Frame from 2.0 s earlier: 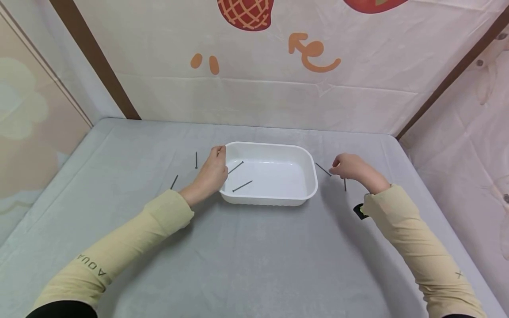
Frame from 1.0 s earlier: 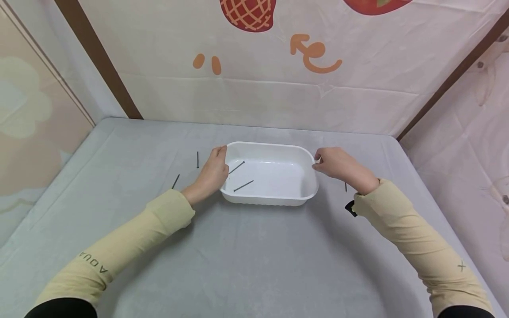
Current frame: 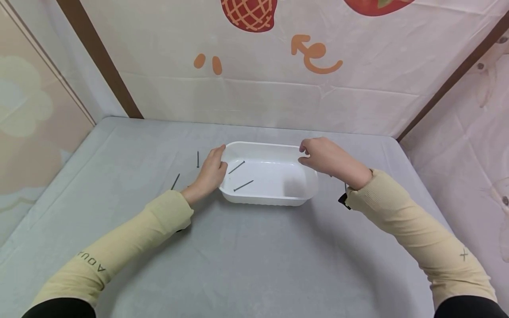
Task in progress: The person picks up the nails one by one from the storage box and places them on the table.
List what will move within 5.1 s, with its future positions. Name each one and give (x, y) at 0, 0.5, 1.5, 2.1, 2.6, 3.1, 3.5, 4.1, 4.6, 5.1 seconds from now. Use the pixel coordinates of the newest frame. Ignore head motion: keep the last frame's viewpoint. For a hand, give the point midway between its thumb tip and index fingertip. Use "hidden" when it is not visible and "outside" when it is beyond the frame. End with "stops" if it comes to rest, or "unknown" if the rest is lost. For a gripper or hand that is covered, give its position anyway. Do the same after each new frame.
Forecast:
right hand: (291, 157) (283, 156) (259, 163) (252, 164) (245, 167) (238, 173) (235, 176) (234, 180) (232, 184) (231, 185)

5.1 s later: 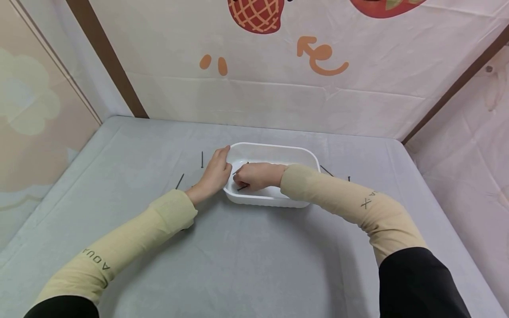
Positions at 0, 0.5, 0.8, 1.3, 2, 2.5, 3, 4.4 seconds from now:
dark metal nail: (244, 187) (246, 186) (248, 184) (250, 180) (255, 175) (260, 173) (266, 172) (284, 165)
right hand: (235, 186) (238, 185) (240, 182) (243, 179) (246, 174) (252, 172) (259, 171) (276, 165)

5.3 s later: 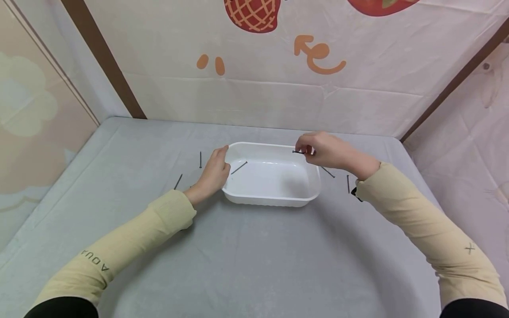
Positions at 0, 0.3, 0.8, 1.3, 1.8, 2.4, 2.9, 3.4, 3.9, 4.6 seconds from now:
dark metal nail: (301, 153) (308, 151) (319, 149) (329, 147) (338, 148) (347, 150) (353, 156) (354, 161) (354, 165) (353, 169)
right hand: (292, 154) (299, 152) (310, 150) (320, 149) (329, 149) (337, 151) (341, 154) (342, 159) (343, 163) (341, 168)

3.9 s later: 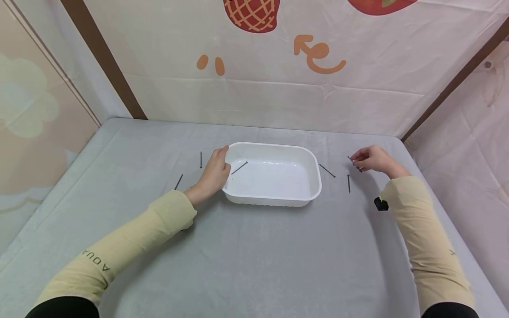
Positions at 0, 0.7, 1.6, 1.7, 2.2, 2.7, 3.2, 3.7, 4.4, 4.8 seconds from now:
right hand: (343, 162) (341, 168) (338, 165) (335, 164) (328, 163) (321, 160) (314, 159) (305, 157) (292, 156) (283, 156)

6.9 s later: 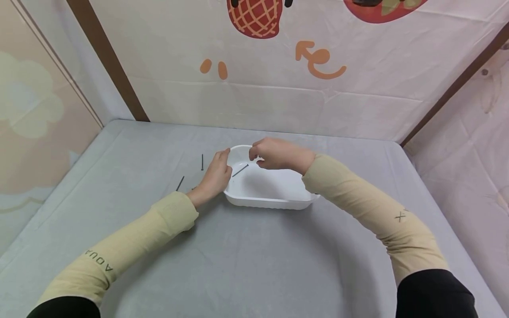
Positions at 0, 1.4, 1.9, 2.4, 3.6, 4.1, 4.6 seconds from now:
dark metal nail: (240, 170) (240, 170) (240, 170) (238, 173) (244, 170) (249, 167) (252, 166)
right hand: (246, 163) (233, 170) (232, 170) (231, 172) (238, 168) (241, 167) (245, 166)

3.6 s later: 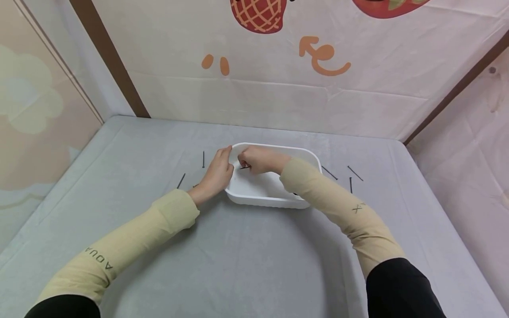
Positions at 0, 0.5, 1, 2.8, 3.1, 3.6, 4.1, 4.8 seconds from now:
dark metal nail: (246, 168) (250, 165) (254, 164) (271, 157) (275, 158) (283, 159) (291, 158) (305, 161)
right hand: (239, 166) (243, 164) (246, 164) (261, 158) (266, 158) (273, 159) (281, 159) (294, 161)

